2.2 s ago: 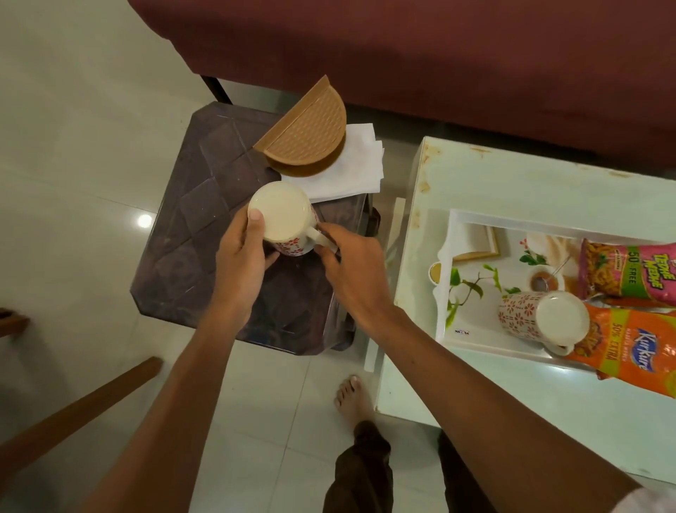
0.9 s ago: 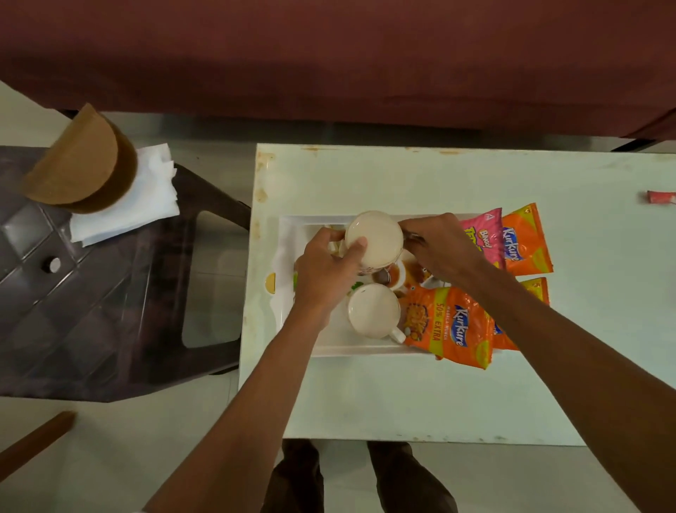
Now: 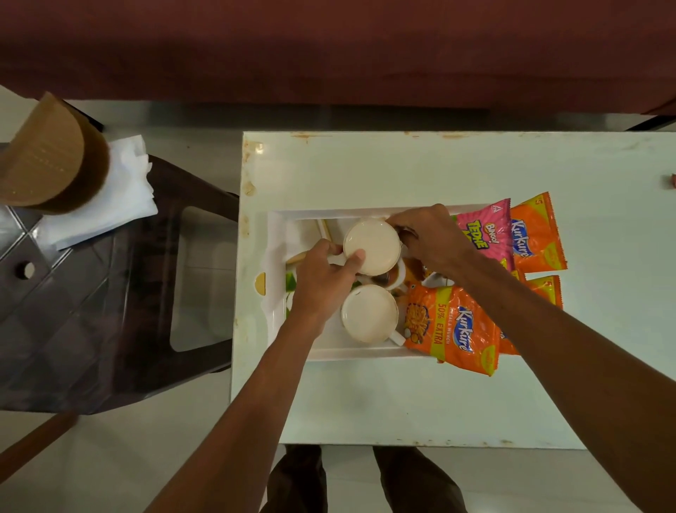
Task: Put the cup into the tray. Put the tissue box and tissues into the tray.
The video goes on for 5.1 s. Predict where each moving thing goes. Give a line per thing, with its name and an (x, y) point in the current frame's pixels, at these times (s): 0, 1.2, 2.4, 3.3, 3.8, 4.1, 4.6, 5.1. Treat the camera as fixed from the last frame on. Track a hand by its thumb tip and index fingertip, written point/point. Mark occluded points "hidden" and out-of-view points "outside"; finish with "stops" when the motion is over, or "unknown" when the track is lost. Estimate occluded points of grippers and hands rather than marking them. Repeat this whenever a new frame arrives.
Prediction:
brown semicircular tissue holder: (51, 159) (51, 159) outside (250, 298) (295, 289) (299, 289) (305, 285) (314, 271)
left hand: (365, 248)/(346, 252) outside/(2, 327) outside (215, 290)/(231, 261) (256, 273)/(287, 268) (266, 267)/(297, 267) (264, 269)/(295, 268) (21, 265)/(44, 243)
right hand: (405, 231)/(385, 225) (130, 259)/(116, 238) outside (230, 294)/(214, 283) (292, 304)/(284, 271) (297, 300)/(288, 274) (296, 296)/(293, 274) (141, 229)/(161, 212)

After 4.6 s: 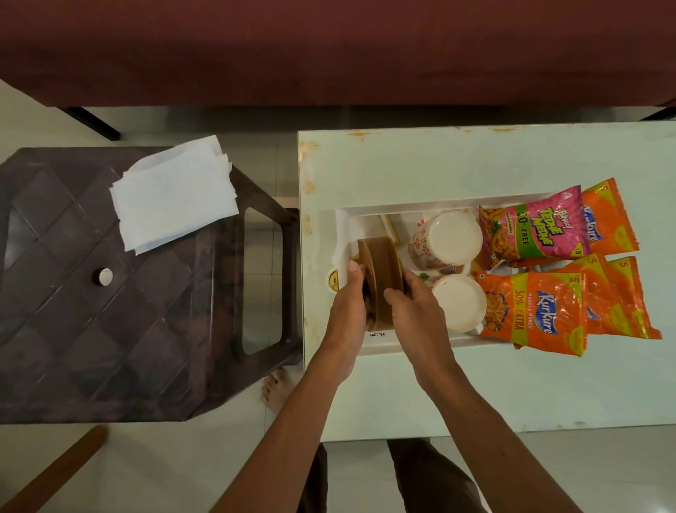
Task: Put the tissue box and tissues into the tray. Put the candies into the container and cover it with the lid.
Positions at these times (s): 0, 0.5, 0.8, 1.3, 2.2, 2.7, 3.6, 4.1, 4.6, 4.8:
stack of white tissues: (174, 194) (174, 194) (157, 195) (145, 187) (306, 250) (367, 259) (386, 270) (387, 268) (385, 282) (385, 282)
left hand: (355, 264)/(381, 263) (139, 268)/(153, 246) (96, 284)/(118, 266) (130, 260)/(152, 248) (289, 233)/(316, 270) (364, 238)/(345, 232) (385, 237)/(372, 250) (385, 247)/(373, 252) (327, 290)/(317, 289) (301, 335)/(299, 334)
right hand: (389, 290)/(382, 268) (268, 225)/(275, 209) (190, 177)/(228, 173) (181, 164)/(195, 157) (320, 263)/(326, 238) (331, 322)/(369, 270) (380, 305)/(391, 295) (388, 319)/(393, 312) (415, 349)/(416, 322) (498, 366)/(493, 333)

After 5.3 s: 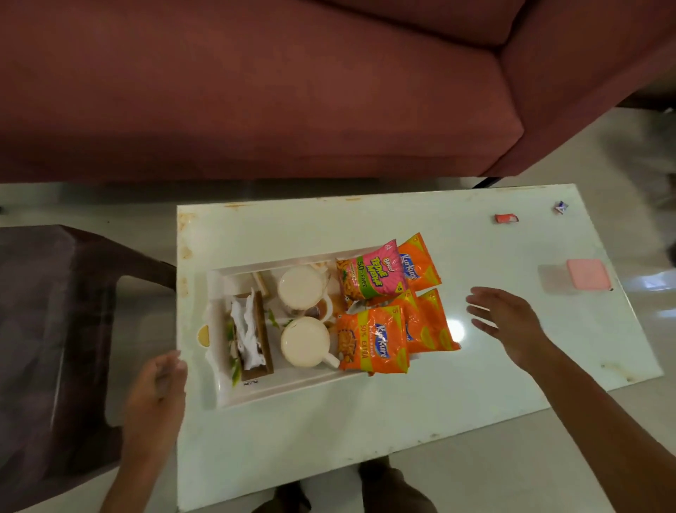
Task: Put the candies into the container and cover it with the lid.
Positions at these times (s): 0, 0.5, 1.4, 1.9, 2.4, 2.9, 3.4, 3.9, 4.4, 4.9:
white mug with red floral pattern: (302, 288) (302, 288) (299, 290) (316, 284) (398, 276) (430, 273) (426, 276) stops
brown semicircular tissue holder: (257, 334) (257, 334) (260, 330) (276, 328) (358, 319) (396, 311) stops
stack of white tissues: (245, 331) (245, 331) (246, 327) (263, 326) (349, 315) (391, 309) stops
white printed serving tray: (314, 319) (314, 319) (321, 321) (337, 318) (414, 310) (446, 305) (440, 305) (437, 305) stops
left hand: (183, 361)/(180, 357) (211, 331)/(200, 323) (207, 333)/(203, 327) (223, 328)/(216, 317) (301, 314)/(290, 304) (347, 307)/(338, 296) (346, 309)/(335, 300) (345, 308)/(335, 299) (349, 331)/(338, 320) (576, 341)/(578, 334)
right hand: (477, 299)/(471, 294) (428, 294)/(421, 294) (417, 288)/(407, 289) (436, 291)/(427, 288) (521, 290)/(494, 286) (535, 280)/(514, 279) (523, 279)/(507, 282) (523, 279)/(501, 280) (575, 310)/(570, 307) (590, 298)/(607, 267)

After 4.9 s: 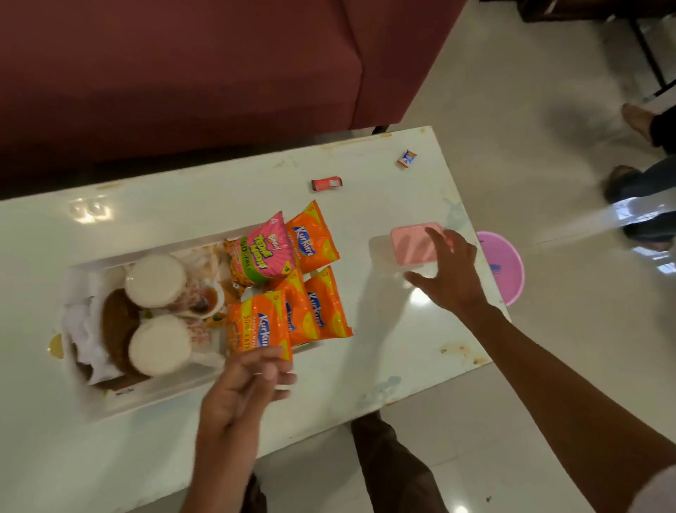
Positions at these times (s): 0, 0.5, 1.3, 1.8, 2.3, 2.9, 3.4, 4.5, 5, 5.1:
clear plastic container: (415, 246) (414, 246) (429, 280) (414, 278) (384, 303) (376, 295) (405, 274) (378, 258) (382, 239) (382, 239)
pink container lid: (417, 243) (414, 243) (434, 278) (497, 218) (398, 276) stops
red wrapped candy: (454, 247) (454, 247) (454, 247) (454, 247) (454, 247) (454, 247) (448, 215) (366, 240) (371, 218) (368, 218)
blue and orange wrapped candy: (407, 159) (407, 159) (407, 159) (407, 159) (407, 159) (407, 159) (407, 159) (420, 169) (392, 248) (384, 257)
left hand: (275, 368)/(283, 356) (411, 310)/(410, 307) (405, 244)/(423, 243) (395, 262)/(412, 243) (370, 265)/(375, 262) (346, 266)/(376, 253) (378, 245)/(395, 242) (345, 233)/(364, 225) (348, 218)/(376, 208) (343, 217)/(369, 206)
right hand: (406, 277)/(430, 233) (398, 272)/(404, 225) (439, 337)/(419, 242) (489, 270)/(500, 170) (409, 309)/(381, 266) (448, 258)/(461, 246) (449, 224)/(447, 212) (418, 175)/(418, 169) (391, 249)/(383, 235) (403, 182)/(402, 178)

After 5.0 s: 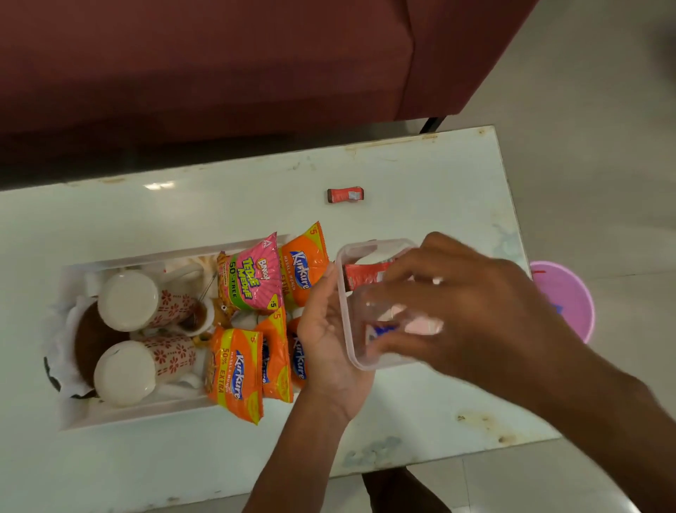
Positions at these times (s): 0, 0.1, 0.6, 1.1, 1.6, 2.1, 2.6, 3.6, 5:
clear plastic container: (378, 304) (380, 303) (286, 321) (241, 335) (276, 348) (363, 335) (380, 338) (350, 392) (440, 384)
pink container lid: (423, 311) (423, 311) (423, 311) (423, 311) (423, 311) (424, 303) (463, 282) (365, 362) (445, 354)
red wrapped candy: (367, 274) (365, 272) (269, 290) (222, 306) (259, 312) (350, 301) (369, 307) hidden hidden
blue and orange wrapped candy: (382, 331) (381, 325) (294, 346) (242, 359) (277, 375) (368, 361) (386, 363) hidden hidden
red wrapped candy: (345, 195) (345, 195) (344, 196) (220, 275) (269, 343) (360, 331) (376, 334) hidden hidden
left hand: (338, 270)/(377, 260) (330, 268)/(372, 252) (230, 290)/(290, 260) (187, 306)/(234, 284) (219, 306)/(279, 276) (314, 305)/(357, 282) (336, 305)/(375, 281) (334, 368)/(358, 323) (385, 362)/(402, 349)
right hand: (376, 339)/(372, 311) (399, 255)/(405, 241) (345, 205)/(343, 182) (214, 294)/(222, 254) (322, 328)/(332, 296) (401, 339)/(435, 269) (447, 317)/(498, 249) (344, 479)/(335, 309) (513, 340)/(446, 329)

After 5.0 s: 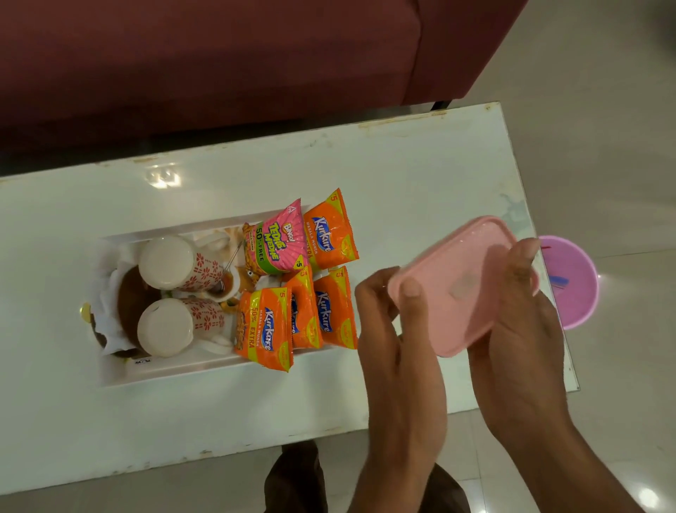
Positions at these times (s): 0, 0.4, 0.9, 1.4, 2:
clear plastic container: (463, 290) (450, 284) (419, 277) (389, 266) (373, 273)
pink container lid: (463, 286) (450, 281) (419, 274) (390, 264) (374, 271)
left hand: (416, 269)/(430, 257) (416, 216)/(432, 260) (380, 224)/(410, 258) (291, 255)/(311, 239) (257, 274)/(278, 256)
right hand: (525, 249)/(465, 253) (480, 220)/(445, 238) (436, 250)/(425, 246) (408, 239)/(398, 248) (390, 245)/(381, 259)

